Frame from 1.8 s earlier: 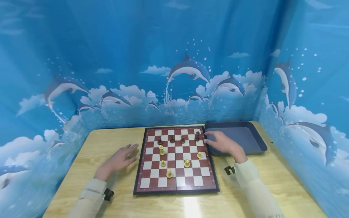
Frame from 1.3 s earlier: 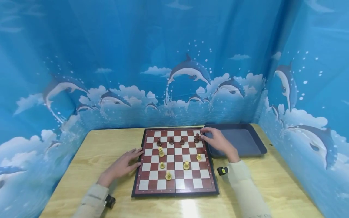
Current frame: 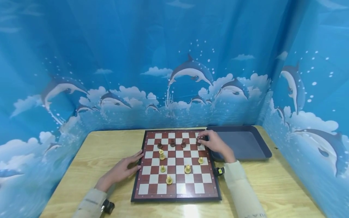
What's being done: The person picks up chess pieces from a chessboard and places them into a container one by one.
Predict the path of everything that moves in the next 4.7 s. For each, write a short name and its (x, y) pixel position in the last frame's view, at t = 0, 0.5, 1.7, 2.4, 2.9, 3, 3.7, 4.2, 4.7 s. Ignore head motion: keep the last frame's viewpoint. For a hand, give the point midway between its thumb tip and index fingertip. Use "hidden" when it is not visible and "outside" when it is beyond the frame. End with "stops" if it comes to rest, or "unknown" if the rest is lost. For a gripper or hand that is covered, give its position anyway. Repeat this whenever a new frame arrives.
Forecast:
tall dark brown chess piece: (198, 142) (198, 143) (208, 136) (215, 135) (219, 135) (219, 135) (222, 138) (224, 139) (226, 141)
right hand: (197, 140) (197, 140) (207, 133) (214, 131) (218, 132) (219, 132) (222, 134) (224, 135) (227, 135)

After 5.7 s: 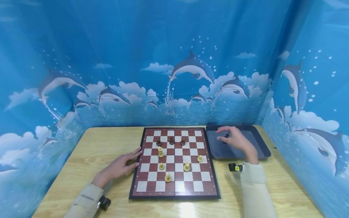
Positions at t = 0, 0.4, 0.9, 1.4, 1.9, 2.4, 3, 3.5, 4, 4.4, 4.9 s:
cream chess pawn: (200, 158) (200, 158) (200, 158) (199, 158) (199, 158) (196, 146) (198, 140) (201, 137) (207, 135) (214, 132) (223, 130)
right hand: (217, 136) (209, 142) (202, 150) (199, 157) (199, 159) (196, 146) (197, 141) (200, 136) (206, 133) (213, 131) (221, 129)

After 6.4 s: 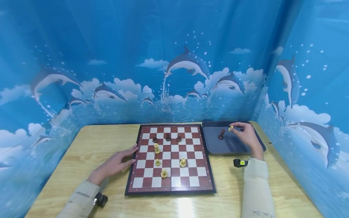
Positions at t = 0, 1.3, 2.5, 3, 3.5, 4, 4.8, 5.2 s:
cream chess pawn: (231, 129) (231, 134) stops
right hand: (229, 128) (231, 134) (229, 126) (218, 131) (203, 139) (191, 148) (181, 162) (181, 164)

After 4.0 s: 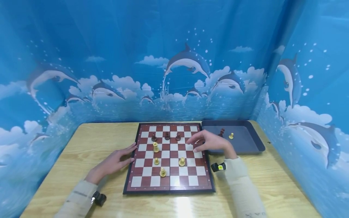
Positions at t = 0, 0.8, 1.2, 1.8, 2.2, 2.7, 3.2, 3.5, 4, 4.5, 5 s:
cream chess rook: (182, 162) (182, 162) (181, 162) (181, 161) (182, 154) (185, 147) (192, 135) (197, 132) (207, 127) (217, 124) (225, 125)
right hand: (190, 148) (181, 161) (181, 163) (180, 162) (181, 154) (184, 146) (191, 134) (196, 130) (206, 126) (216, 124) (224, 123)

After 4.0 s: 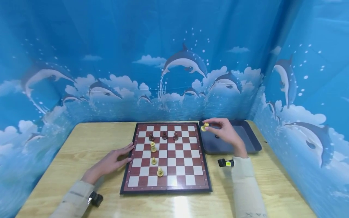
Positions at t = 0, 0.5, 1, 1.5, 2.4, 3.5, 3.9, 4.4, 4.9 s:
cream chess rook: (204, 127) (215, 124) (222, 125) (229, 128) (236, 132) (236, 137) stops
right hand: (204, 126) (213, 123) (221, 123) (228, 126) (236, 131) (239, 125) (228, 122) (192, 130) (179, 135)

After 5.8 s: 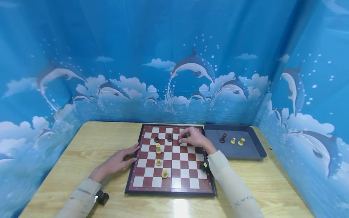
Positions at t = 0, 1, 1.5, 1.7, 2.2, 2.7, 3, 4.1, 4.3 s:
dark brown chess pawn: (180, 140) (188, 136) (195, 133) (200, 132) (214, 129) (225, 130) (228, 131) (229, 134) (228, 135)
right hand: (178, 139) (188, 134) (196, 131) (201, 130) (215, 127) (226, 126) (230, 127) (230, 131) (230, 131)

